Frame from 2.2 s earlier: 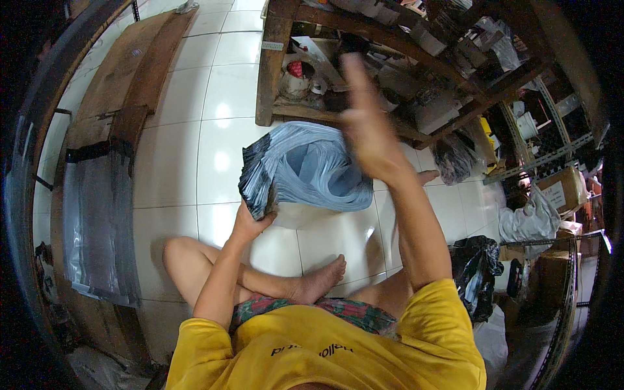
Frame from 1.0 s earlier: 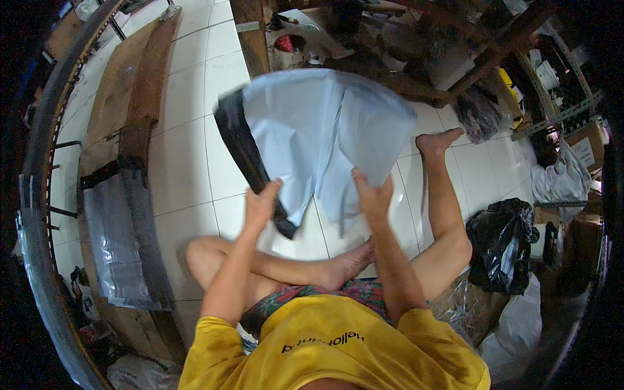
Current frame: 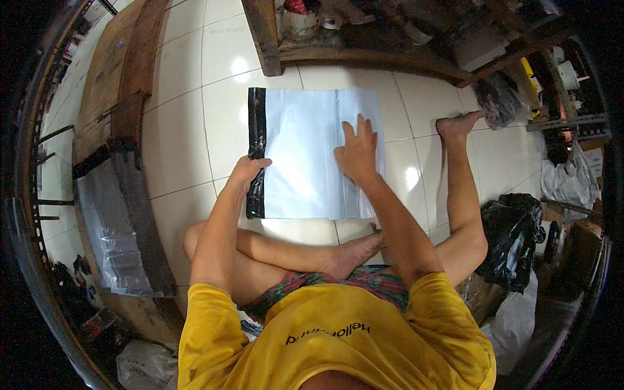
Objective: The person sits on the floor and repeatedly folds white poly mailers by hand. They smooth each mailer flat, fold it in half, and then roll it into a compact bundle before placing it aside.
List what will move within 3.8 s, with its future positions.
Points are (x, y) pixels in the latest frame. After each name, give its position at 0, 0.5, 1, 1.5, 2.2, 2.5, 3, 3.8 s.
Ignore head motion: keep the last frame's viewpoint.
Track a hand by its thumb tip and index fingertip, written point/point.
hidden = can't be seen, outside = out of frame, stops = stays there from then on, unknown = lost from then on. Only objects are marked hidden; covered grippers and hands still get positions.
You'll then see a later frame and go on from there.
stack of white poly mailers: (314, 153) (313, 153) (321, 154) (331, 154) stops
left hand: (270, 161)/(267, 163) (268, 162)/(265, 165) (269, 162)/(265, 165) (267, 162)/(263, 164) (267, 162)/(264, 164) (269, 162)/(265, 163) (268, 161)/(265, 163) (254, 152)/(253, 155)
right hand: (339, 152)/(341, 122) (342, 155)/(342, 126) (377, 144)/(379, 126) (397, 143)/(409, 123) (324, 157)/(328, 121) (332, 152)/(326, 122) (371, 138)/(384, 131) (396, 134)/(409, 134)

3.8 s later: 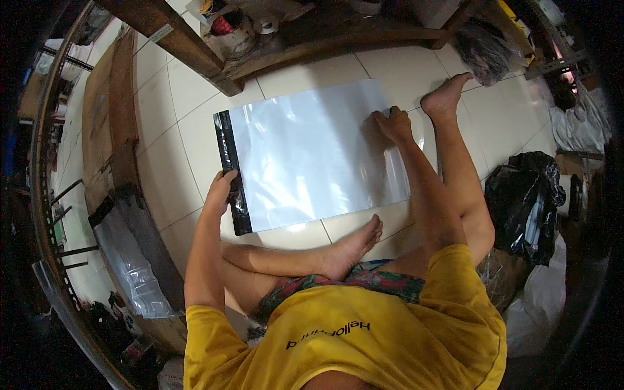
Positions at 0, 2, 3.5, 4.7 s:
left hand: (235, 171)/(237, 174) (396, 146)/(398, 121) (299, 189)/(274, 171) (280, 122)/(257, 106)
right hand: (375, 117)/(390, 113) (365, 183)/(378, 152) (369, 142)/(375, 115) (357, 115)/(362, 87)

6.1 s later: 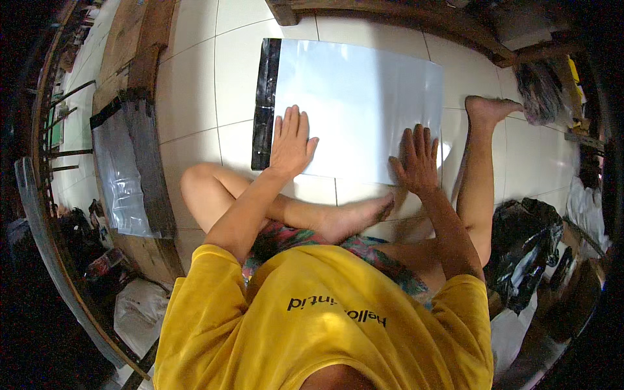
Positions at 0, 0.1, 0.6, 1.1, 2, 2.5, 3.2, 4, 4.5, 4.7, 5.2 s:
left hand: (313, 137)/(302, 114) (336, 161)/(335, 141) (340, 174)/(341, 165) (340, 179)/(346, 164) (346, 173)/(352, 163) (391, 189)/(396, 180) (339, 180)/(344, 169) (316, 158)/(318, 151) (280, 149)/(285, 141) (268, 149)/(273, 142) (265, 148)/(271, 138)
right hand: (392, 159)/(408, 129) (383, 166)/(392, 141) (366, 176)/(365, 167) (367, 174)/(366, 167) (356, 50)/(360, 47) (400, 58)/(396, 49) (373, 181)/(372, 171) (385, 170)/(383, 158) (423, 168)/(419, 159) (425, 165)/(423, 159) (430, 162)/(432, 154)

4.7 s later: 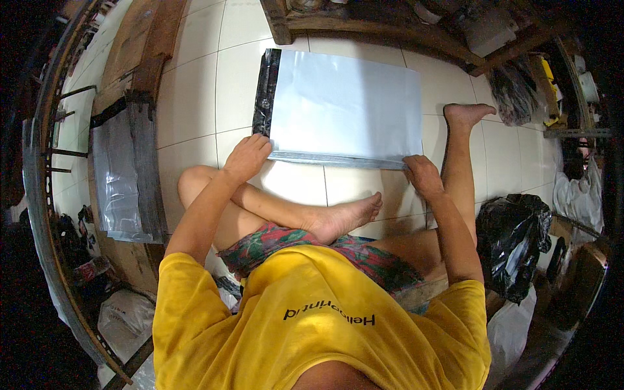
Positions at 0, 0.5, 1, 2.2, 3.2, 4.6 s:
stack of white poly mailers: (338, 109) (342, 118) (342, 120) (345, 124) (345, 116) (330, 40)
left hand: (263, 155)/(268, 148) (261, 152)/(267, 142) (265, 144)/(270, 126) (275, 136)/(272, 132) (309, 115)/(314, 90) (341, 143)/(304, 85)
right hand: (409, 168)/(407, 163) (414, 163)/(415, 157) (416, 156)/(418, 152) (410, 163)/(417, 147) (410, 138)/(412, 118) (326, 152)/(336, 80)

